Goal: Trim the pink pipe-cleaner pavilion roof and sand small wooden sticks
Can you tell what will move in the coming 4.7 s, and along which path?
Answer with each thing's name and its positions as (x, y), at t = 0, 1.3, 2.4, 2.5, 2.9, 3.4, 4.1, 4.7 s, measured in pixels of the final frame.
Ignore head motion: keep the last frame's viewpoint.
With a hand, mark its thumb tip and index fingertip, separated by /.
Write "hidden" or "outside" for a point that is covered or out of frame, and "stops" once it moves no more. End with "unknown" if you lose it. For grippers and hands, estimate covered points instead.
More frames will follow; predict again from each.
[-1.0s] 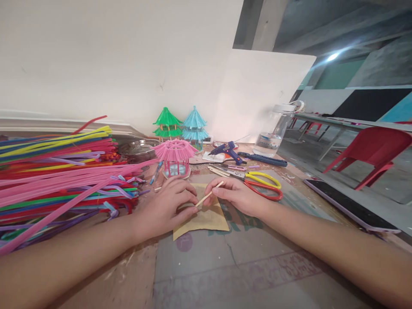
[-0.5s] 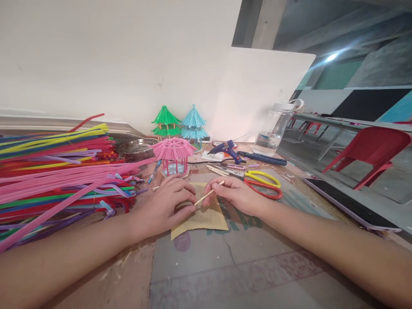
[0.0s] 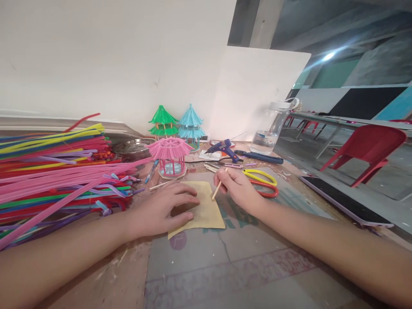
small wooden stick: (219, 185) (208, 197) (210, 193) (210, 194) (209, 195) stops
left hand: (192, 214)/(200, 205) (191, 214)/(199, 209) (196, 205)/(199, 209) (196, 206)/(199, 209) (197, 207)/(199, 213) (196, 207)/(197, 215) (194, 208)/(194, 214) (188, 201)/(188, 209)
right hand: (215, 169)/(218, 187) (199, 199)/(203, 207) (203, 199)/(205, 196) (203, 201)/(205, 197) (203, 204)/(204, 199) (202, 206)/(203, 202) stops

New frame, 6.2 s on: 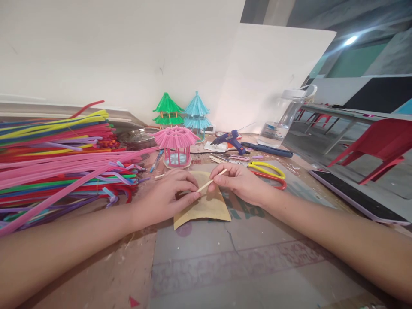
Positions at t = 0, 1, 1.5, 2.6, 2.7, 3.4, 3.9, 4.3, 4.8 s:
small wooden stick: (212, 181) (216, 186) (214, 183) (211, 202) (211, 193) (210, 197) (213, 178) stops
left hand: (200, 194)/(199, 202) (198, 204)/(203, 197) (198, 202)/(204, 195) (201, 209)/(201, 201) (200, 209)/(201, 200) (198, 207)/(200, 199) stops
right hand: (212, 180)/(211, 180) (210, 179)/(216, 193) (209, 182)/(213, 194) (207, 194)/(211, 207) (207, 192)/(211, 204) (206, 193)/(211, 205) (208, 184)/(212, 193) (208, 185)/(210, 193) (210, 171)/(214, 179)

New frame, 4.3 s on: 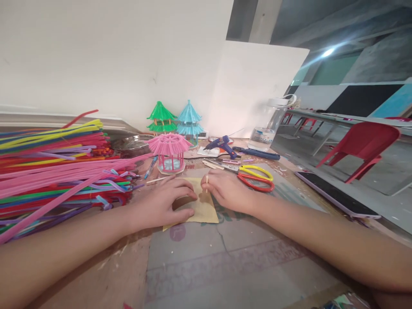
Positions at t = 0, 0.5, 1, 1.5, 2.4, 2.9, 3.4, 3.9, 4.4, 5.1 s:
small wooden stick: (207, 184) (207, 183) (202, 189) (201, 189) (201, 190) (202, 191) (204, 184) (200, 173) (197, 166) (197, 166)
small wooden stick: (159, 179) (159, 179) (159, 179) (159, 179) (159, 179) (159, 179) (159, 179) hidden hidden (187, 191)
left hand: (191, 211)/(196, 202) (192, 210)/(196, 202) (193, 199)/(196, 203) (194, 200)/(195, 205) (192, 200)/(200, 197) (193, 201)/(202, 191) (188, 195)/(195, 189) (156, 183)/(171, 179) (153, 178)/(160, 178) (184, 191)/(182, 195)
right hand: (201, 190)/(203, 198) (203, 177)/(207, 184) (200, 190)/(204, 187) (200, 189)/(201, 189) (198, 192)/(200, 198) (198, 194)/(198, 200) (201, 186)/(202, 193) (209, 180)/(202, 174) (203, 187)/(198, 180) (201, 181)/(198, 165)

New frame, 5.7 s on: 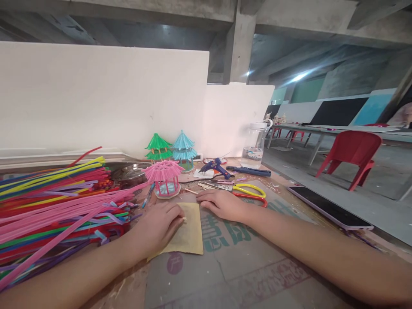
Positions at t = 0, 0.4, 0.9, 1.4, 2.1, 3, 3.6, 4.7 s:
small wooden stick: (194, 192) (208, 189) (212, 195) stops
small wooden stick: (182, 219) (182, 220) (189, 218) (193, 222) (189, 226) (206, 206) (200, 220) (199, 235)
yellow sandpaper sheet: (181, 228) (181, 228) (181, 228) (181, 228) (181, 228) (187, 230) (191, 239) (192, 243)
left hand: (181, 218)/(181, 223) (181, 217)/(181, 223) (187, 221)/(196, 223) (193, 228)/(197, 238) (194, 229)/(195, 244) (189, 232)/(192, 221) (192, 243)/(198, 230) (191, 246)/(198, 235)
right hand: (200, 203)/(194, 204) (207, 192)/(211, 199) (193, 220)/(184, 221) (194, 221)/(185, 222) (198, 211)/(194, 208) (204, 204)/(205, 212) (198, 223)/(202, 231) (196, 226)/(203, 235)

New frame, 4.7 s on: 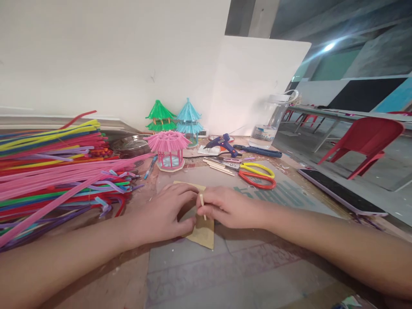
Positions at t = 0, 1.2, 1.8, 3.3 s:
small wooden stick: (203, 207) (206, 182) (205, 185) (202, 190)
left hand: (191, 217)/(199, 207) (196, 196)/(202, 200) (193, 195)/(200, 201) (185, 200)/(187, 206)
right hand: (198, 199)/(204, 207) (206, 181)/(206, 182) (205, 183)/(205, 184) (202, 188)/(202, 189)

